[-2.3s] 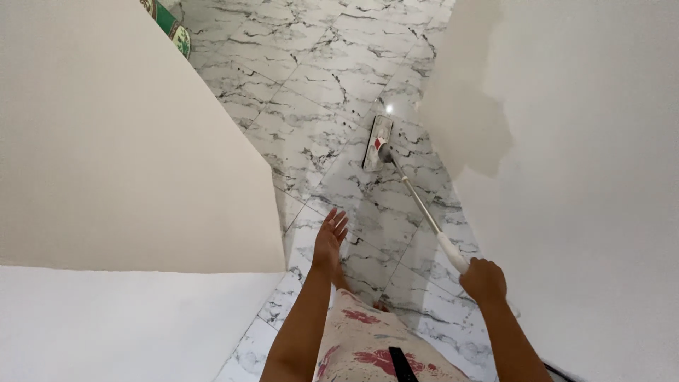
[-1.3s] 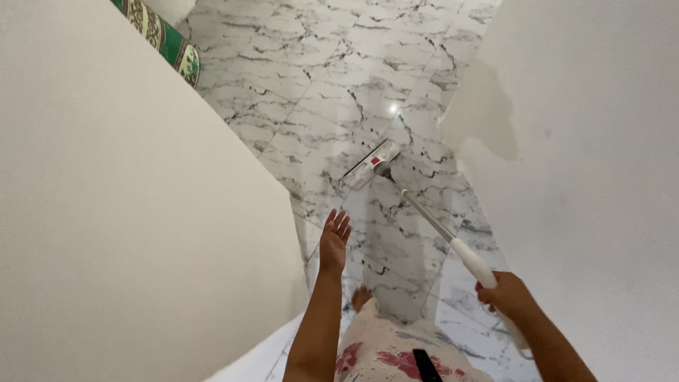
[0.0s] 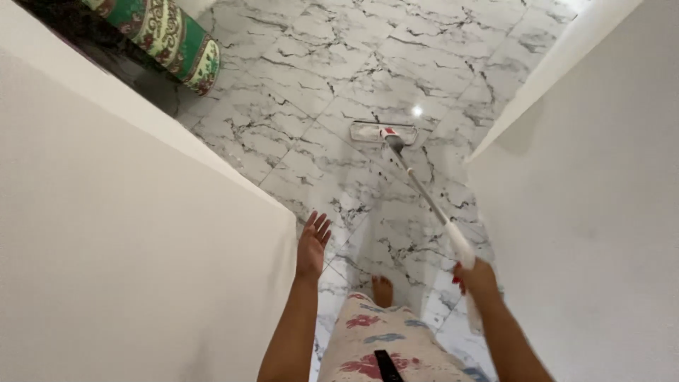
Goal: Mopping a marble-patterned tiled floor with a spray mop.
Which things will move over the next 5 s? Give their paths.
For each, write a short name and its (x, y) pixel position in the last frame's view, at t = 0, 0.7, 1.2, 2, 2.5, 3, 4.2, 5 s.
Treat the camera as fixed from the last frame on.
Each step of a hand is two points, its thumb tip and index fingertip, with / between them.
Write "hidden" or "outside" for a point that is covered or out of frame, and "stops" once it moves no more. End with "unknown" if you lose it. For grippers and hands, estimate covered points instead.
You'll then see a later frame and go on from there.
white and silver spray mop: (433, 206) (383, 163) (425, 194) (405, 161) (440, 190) (433, 92) (448, 146) (412, 106)
left hand: (311, 228)/(316, 213) (286, 286)/(290, 271) (329, 235)/(334, 221) (331, 255)/(330, 242) (362, 222)/(361, 212) (380, 225)/(373, 217) (335, 149)/(332, 141) (346, 161)/(345, 154)
right hand: (454, 268)/(456, 267) (402, 203)/(404, 198) (460, 247)/(456, 237) (400, 205)/(404, 206) (457, 249)/(461, 251) (488, 200)/(489, 201) (488, 191)/(494, 194) (423, 150)/(426, 148)

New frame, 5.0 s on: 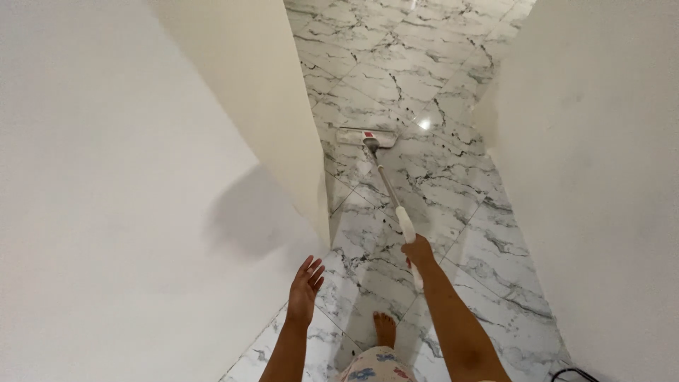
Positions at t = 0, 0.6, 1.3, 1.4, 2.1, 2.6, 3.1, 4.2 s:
white and silver spray mop: (393, 195) (402, 211) (373, 174) (370, 175) (331, 156) (360, 169) (368, 198) (418, 215)
left hand: (310, 267)/(312, 254) (308, 257)/(312, 246) (297, 247)/(301, 238) (298, 235)/(301, 226) (291, 228)/(293, 218) (290, 217)/(293, 208) (307, 206)/(313, 200) (315, 204)/(321, 198)
right hand: (402, 247)/(406, 243) (426, 275)/(429, 267) (403, 209)/(403, 201) (405, 211)/(403, 202) (363, 191)/(361, 181) (402, 205)/(400, 197) (389, 262)/(394, 253) (441, 277)/(444, 273)

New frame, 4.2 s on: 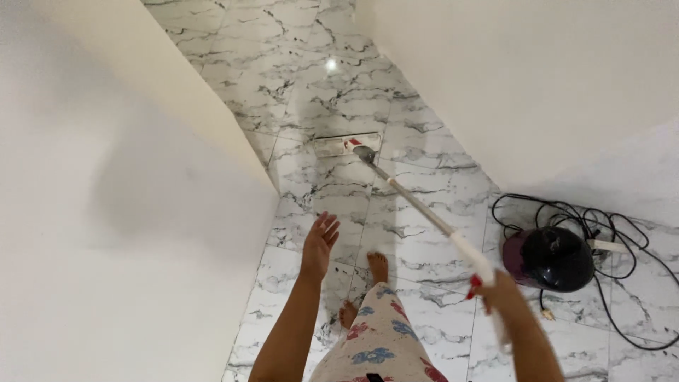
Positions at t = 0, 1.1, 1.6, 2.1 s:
white and silver spray mop: (436, 221) (427, 234) (389, 268) (395, 224)
left hand: (320, 225)/(325, 213) (296, 270)/(303, 255) (280, 356)/(288, 337) outside/(256, 373)
right hand: (468, 291)/(469, 284) (446, 306)/(447, 302) (381, 336)/(386, 331) (384, 278)/(393, 272)

